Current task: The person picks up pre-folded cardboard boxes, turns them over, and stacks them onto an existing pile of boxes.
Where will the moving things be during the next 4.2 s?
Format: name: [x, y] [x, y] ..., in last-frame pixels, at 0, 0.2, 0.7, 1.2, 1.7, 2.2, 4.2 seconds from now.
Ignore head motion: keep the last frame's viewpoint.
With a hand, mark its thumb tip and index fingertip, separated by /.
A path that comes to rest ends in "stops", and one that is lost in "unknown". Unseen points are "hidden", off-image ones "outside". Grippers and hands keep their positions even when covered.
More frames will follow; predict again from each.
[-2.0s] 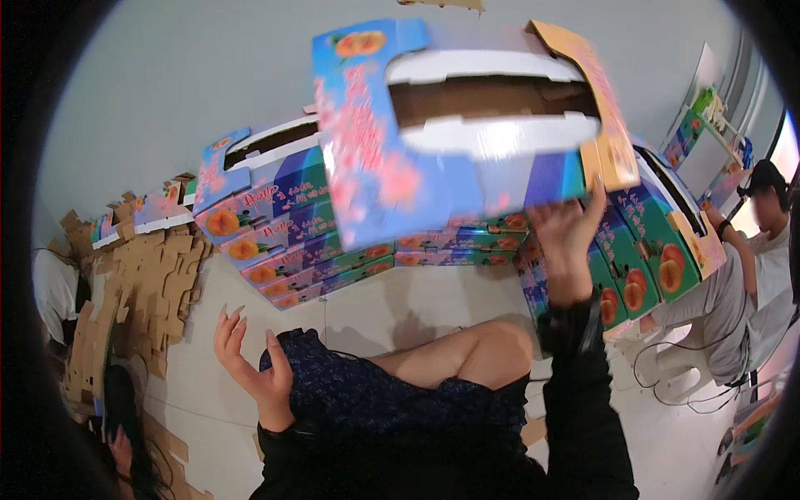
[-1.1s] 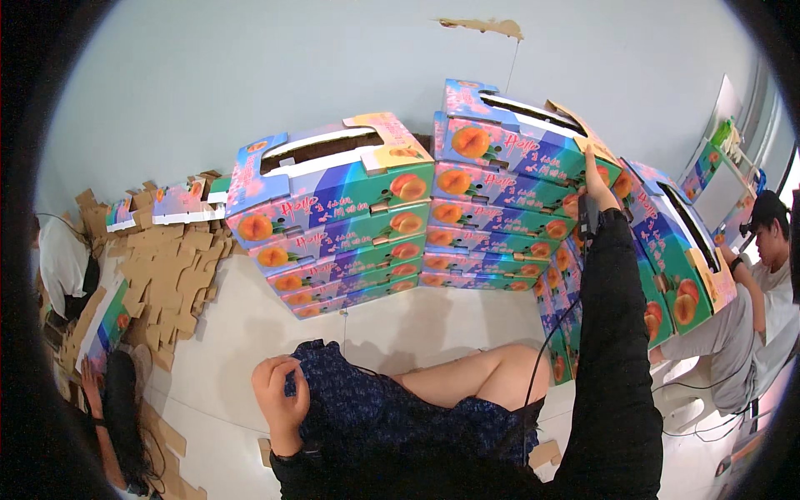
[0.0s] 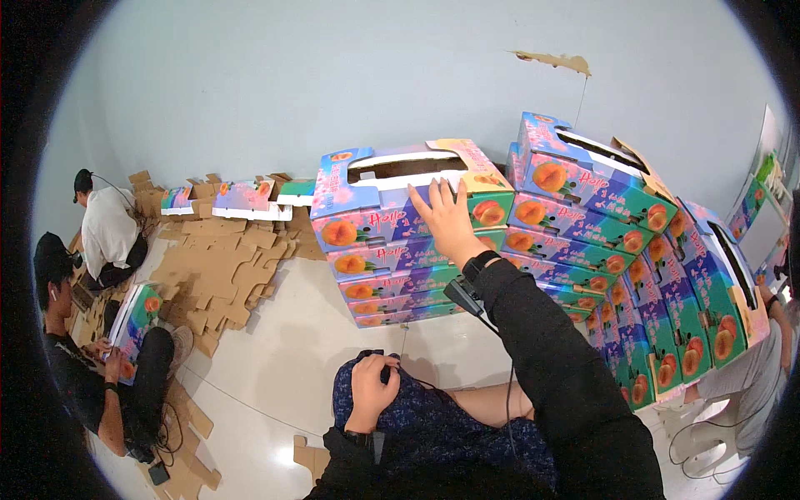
peach-print cardboard box: [410, 187] [409, 187] [411, 229] [415, 309] [402, 299] [251, 288] [297, 345]
left hand: [394, 368]/[393, 365] [394, 366]/[393, 362] [383, 362]/[358, 338] [307, 369]/[322, 352] [306, 379]/[313, 360] [236, 401]/[243, 376] [334, 368]/[306, 343]
right hand: [437, 221]/[411, 186] [439, 221]/[416, 185] [443, 280]/[421, 240] [476, 346]/[462, 345] [491, 336]/[548, 301] [444, 384]/[454, 345] [436, 389]/[434, 386]

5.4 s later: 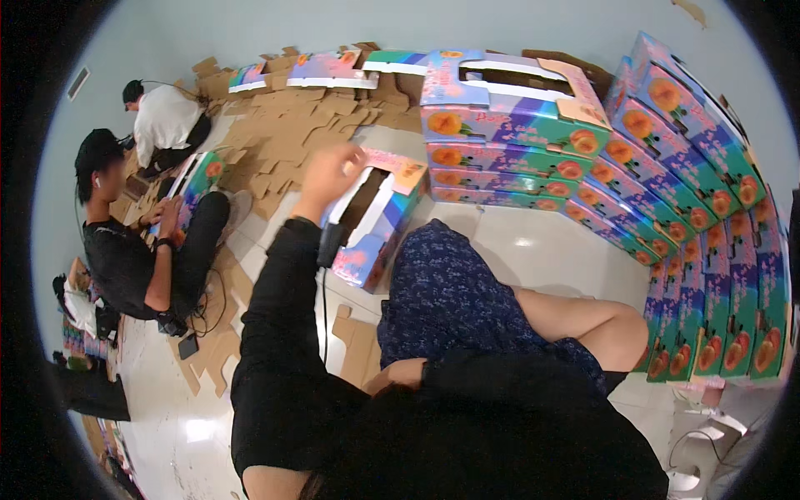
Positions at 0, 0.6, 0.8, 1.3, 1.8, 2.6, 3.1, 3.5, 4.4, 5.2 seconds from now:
peach-print cardboard box: [375, 215] [375, 215] [375, 215] [375, 215] [375, 215] [357, 202] [321, 217] [348, 220] [394, 226] [394, 226]
peach-print cardboard box: [515, 100] [515, 100] [515, 100] [515, 100] [515, 100] [509, 95] [450, 142] [385, 182] [315, 191] [351, 201]
left hand: [361, 158]/[357, 156] [459, 189]/[451, 191] [458, 201]/[451, 202] [460, 220]/[455, 219] [338, 211]/[340, 211] [353, 243]/[338, 225] [339, 218]/[341, 202] [313, 270]/[324, 258] [282, 260]/[312, 246] [314, 242]/[323, 258]
right hand: [361, 397]/[362, 390] [402, 288]/[406, 297] [404, 282]/[410, 296] [411, 305]/[417, 328] [532, 298]/[528, 294] [524, 140]/[533, 91] [491, 198]/[481, 136] [447, 236]/[399, 188] [551, 259]/[552, 236] [536, 272]/[536, 248]

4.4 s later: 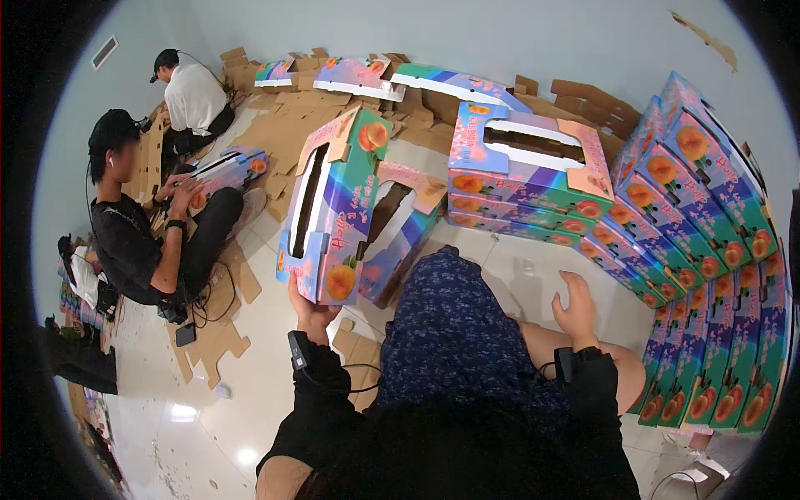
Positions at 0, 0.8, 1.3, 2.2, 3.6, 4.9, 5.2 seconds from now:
peach-print cardboard box: [721, 160] [721, 160] [721, 160] [724, 168] [501, 124] [545, 131] [545, 131]
peach-print cardboard box: [331, 203] [366, 216] stops
peach-print cardboard box: [694, 206] [694, 206] [694, 206] [694, 206] [694, 206] [699, 176] [700, 177]
left hand: [291, 269]/[322, 259] [325, 255]/[332, 270] [347, 245]/[310, 219] [504, 308]/[498, 299] [508, 311]/[506, 303] [507, 312]/[499, 305] [502, 310]/[497, 304]
right hand: [559, 297]/[563, 274] [543, 307]/[546, 283] [529, 318]/[530, 297] [730, 215]/[753, 178] [541, 179]/[530, 132] [691, 211]/[721, 178] [693, 223]/[716, 172]

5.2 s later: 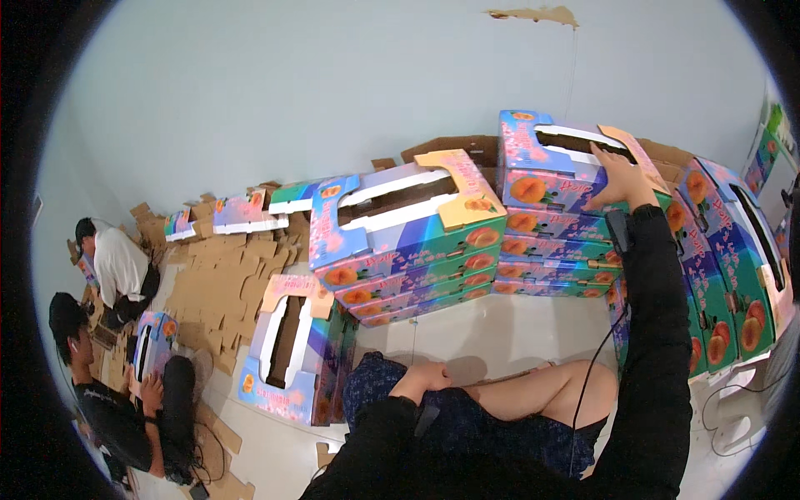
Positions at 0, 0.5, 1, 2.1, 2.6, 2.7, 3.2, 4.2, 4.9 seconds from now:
peach-print cardboard box: [581, 160] [582, 155] [557, 102] [487, 359] [316, 280] [218, 296] [240, 333] [249, 319] [254, 315]
peach-print cardboard box: [154, 350] [154, 350] [154, 350] [154, 350] [154, 350] [154, 350] [154, 350] [154, 350] [299, 361]
left hand: [451, 380]/[446, 376] [454, 375]/[447, 374] [426, 351]/[418, 323] [425, 431]/[411, 401] [261, 439]/[271, 419] [230, 448]/[205, 438] [182, 398]/[195, 388] [188, 376]/[207, 370] [224, 398]/[235, 388]
right hand: [594, 209]/[596, 143] [598, 210]/[593, 148] [589, 184]/[589, 113] [532, 405]/[549, 372] [534, 385]/[572, 353] [535, 382]/[566, 349] [537, 380]/[551, 347] [545, 380]/[549, 350] [544, 378]/[547, 350]

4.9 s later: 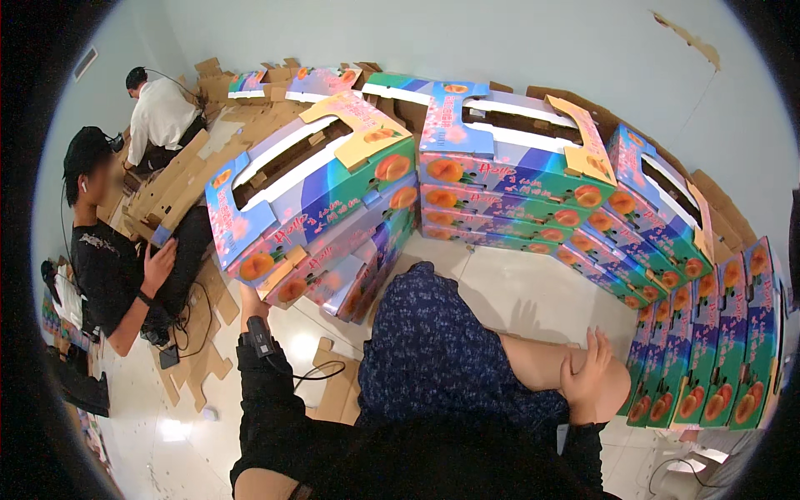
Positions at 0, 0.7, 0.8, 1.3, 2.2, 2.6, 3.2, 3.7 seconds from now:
peach-print cardboard box: [306, 185] [290, 205] [288, 210] [293, 197] [300, 193] [302, 189] [310, 186] [317, 183]
peach-print cardboard box: [335, 247] [339, 254] [342, 257] [338, 245] [343, 247] [341, 245] [354, 243] [356, 243]
left hand: [239, 263]/[254, 256] [255, 299]/[271, 285] [258, 299]/[272, 284] [246, 286]/[261, 269] [258, 284]/[267, 271] [253, 272]/[263, 259] [285, 283]/[293, 265] [374, 336]/[349, 327]
right hand: [575, 357]/[591, 331] [570, 357]/[584, 332] [570, 356]/[584, 333] [569, 359]/[579, 336] [570, 360]/[577, 341] stops

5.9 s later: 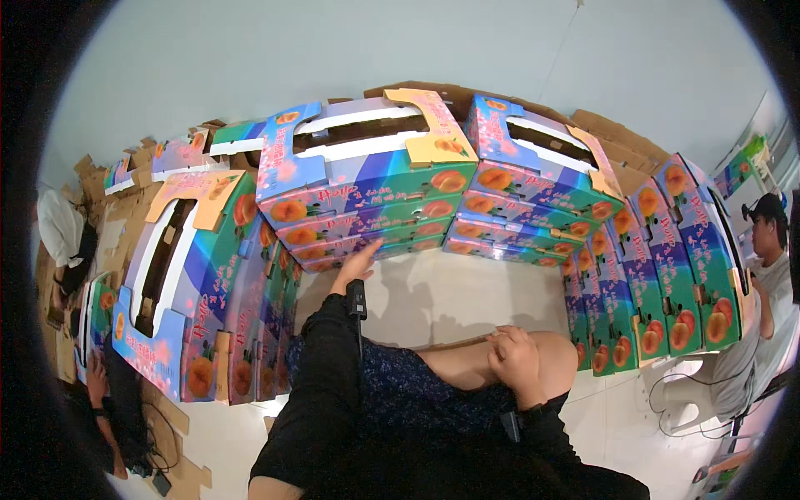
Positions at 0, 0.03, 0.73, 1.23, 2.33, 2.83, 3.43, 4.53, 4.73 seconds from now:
peach-print cardboard box: [706, 247] [706, 247] [706, 247] [706, 247] [706, 247] [706, 247] [706, 247] [706, 238] [695, 188]
left hand: [374, 239]/[373, 244] [376, 240]/[375, 244] [401, 266]/[385, 260] [404, 269]/[388, 260] [403, 272]/[391, 261] [400, 278]/[390, 272] [386, 274]/[381, 277] [399, 284]/[397, 280] [398, 287]/[396, 283]
right hand: [495, 349]/[493, 339] [496, 348]/[494, 339] [487, 292]/[483, 271] [392, 200]/[412, 149] [390, 196]/[414, 151] [382, 221]/[411, 149] [534, 261]/[520, 224] [697, 252]/[722, 224] [681, 242]/[703, 194]

